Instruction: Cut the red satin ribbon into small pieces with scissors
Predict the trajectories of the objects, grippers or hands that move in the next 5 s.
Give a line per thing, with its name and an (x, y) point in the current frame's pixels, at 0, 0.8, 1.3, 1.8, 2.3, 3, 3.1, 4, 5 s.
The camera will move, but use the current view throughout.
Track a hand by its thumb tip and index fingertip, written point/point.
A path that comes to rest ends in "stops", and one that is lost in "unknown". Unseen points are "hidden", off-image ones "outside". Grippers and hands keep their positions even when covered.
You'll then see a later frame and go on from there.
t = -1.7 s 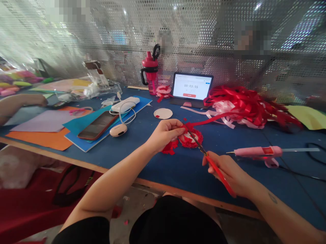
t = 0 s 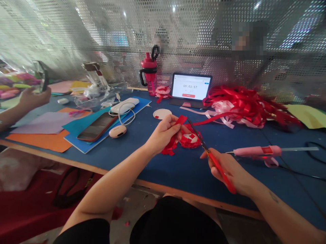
left hand: (183, 124)/(179, 125) (188, 130)/(184, 133) (186, 131)/(182, 134) (187, 127)/(183, 129) (180, 124)/(178, 124) (187, 132)/(183, 134) (187, 132)/(183, 135) (188, 134)/(184, 137) (191, 136)/(186, 139)
right hand: (205, 167)/(204, 161) (203, 166)/(207, 167) (205, 165)/(206, 168) (209, 162)/(206, 161) (206, 167)/(203, 160) (205, 172)/(208, 166) (205, 173)/(210, 167) (203, 175)/(211, 168) (204, 165)/(205, 167)

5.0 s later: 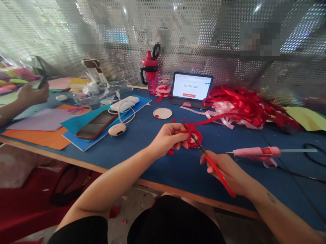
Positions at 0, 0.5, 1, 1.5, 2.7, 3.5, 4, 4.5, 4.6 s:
scissors with red and yellow handles: (207, 157) (206, 155) (211, 150) (209, 151) (206, 155) (207, 156) (211, 149) (210, 153) (209, 153)
left hand: (192, 135)/(186, 138) (191, 135)/(185, 138) (189, 131)/(185, 133) (190, 126)/(186, 128) (191, 132)/(187, 135) (193, 132)/(187, 136) (190, 131)/(187, 134) (192, 128)/(186, 132) (191, 127)/(185, 132)
right hand: (204, 165)/(205, 167) (205, 166)/(206, 171) (216, 169)/(201, 157) (209, 168)/(201, 159) (202, 172)/(202, 163) (206, 165)/(205, 168) (208, 163)/(202, 159) (204, 169)/(201, 156) (203, 170)/(201, 157)

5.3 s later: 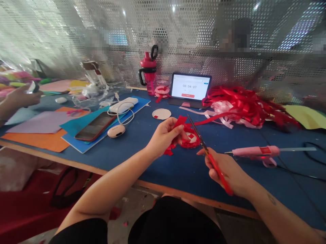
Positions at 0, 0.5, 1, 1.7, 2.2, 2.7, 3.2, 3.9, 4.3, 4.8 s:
left hand: (186, 126)/(180, 129) (188, 134)/(184, 137) (186, 137)/(185, 140) (187, 134)/(187, 140) (188, 133)/(186, 140) (186, 132)/(186, 140) (183, 132)/(181, 132) (191, 131)/(186, 134) stops
right hand: (203, 169)/(200, 157) (200, 172)/(201, 161) (201, 169)/(206, 166) (201, 168)/(206, 166) (204, 165)/(203, 168) (204, 164)/(200, 163) (206, 169)/(200, 158) (203, 170)/(202, 161) (203, 165)/(205, 164) (206, 164)/(208, 170)

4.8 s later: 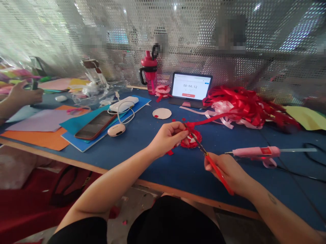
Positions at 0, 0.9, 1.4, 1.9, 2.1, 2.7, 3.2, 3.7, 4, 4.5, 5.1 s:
scissors with red and yellow handles: (207, 155) (209, 152) (207, 155) (207, 155) (207, 155) (207, 155) (207, 155) (210, 149) (209, 154) stops
left hand: (191, 132)/(186, 136) (190, 126)/(184, 130) (192, 131)/(188, 135) (191, 132)/(188, 135) (191, 133)/(188, 136) (191, 135)/(188, 137) (192, 134)/(188, 137) (189, 130)/(187, 132) (187, 126)/(186, 128) (190, 130)/(186, 134) (190, 132)/(184, 135)
right hand: (206, 164)/(208, 170) (205, 166)/(201, 156) (201, 168)/(202, 160) (202, 165)/(202, 161) (203, 165)/(205, 163) (204, 165)/(204, 163) (203, 163)/(208, 169) (208, 165)/(202, 159) (203, 167)/(203, 159) (202, 167)/(204, 162) (204, 164)/(211, 170)

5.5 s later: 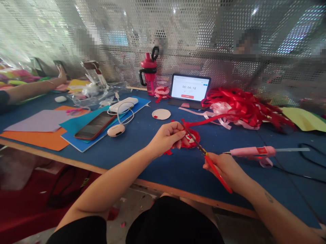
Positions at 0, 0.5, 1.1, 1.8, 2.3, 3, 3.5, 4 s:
scissors with red and yellow handles: (206, 155) (207, 149) (229, 145) (238, 148) (210, 135) (220, 150) (239, 219) outside
long red satin ribbon strip: (198, 123) (199, 123) (196, 125) (195, 124) (204, 129) stops
left hand: (189, 132)/(183, 135) (187, 131)/(182, 133) (180, 124)/(177, 125) (180, 127)/(179, 127) (203, 157)/(200, 154) (191, 147)/(186, 160) (181, 213)/(172, 231) unknown
right hand: (202, 162)/(210, 168) (203, 166)/(201, 163) (267, 148)/(206, 154) (269, 150)/(216, 159) (207, 149)/(206, 144) (228, 167)/(225, 162) outside/(257, 214) outside

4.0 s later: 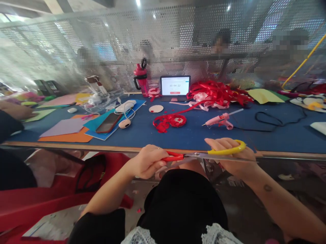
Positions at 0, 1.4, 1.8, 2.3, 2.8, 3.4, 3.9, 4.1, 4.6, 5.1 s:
scissors with red and yellow handles: (196, 155) (192, 141) (189, 141) (187, 142) (186, 141) (189, 151) (193, 148) (193, 145) (187, 132) (188, 132)
left hand: (165, 164)/(171, 164) (169, 147)/(167, 159) (169, 146)/(169, 159) (171, 148)/(173, 161) (168, 147)/(166, 158) (170, 154)/(166, 165) (172, 150)/(170, 162) (176, 149)/(172, 160) (172, 135)/(169, 147) (173, 133)/(168, 143)
right hand: (210, 148)/(202, 143) (199, 152)/(191, 151) (190, 154)/(184, 151) (185, 158)/(180, 145) (195, 156)/(190, 156) (200, 148)/(201, 164) (210, 147)/(211, 165) (206, 145)/(211, 160) (202, 131)/(206, 147) (199, 128)/(205, 142)

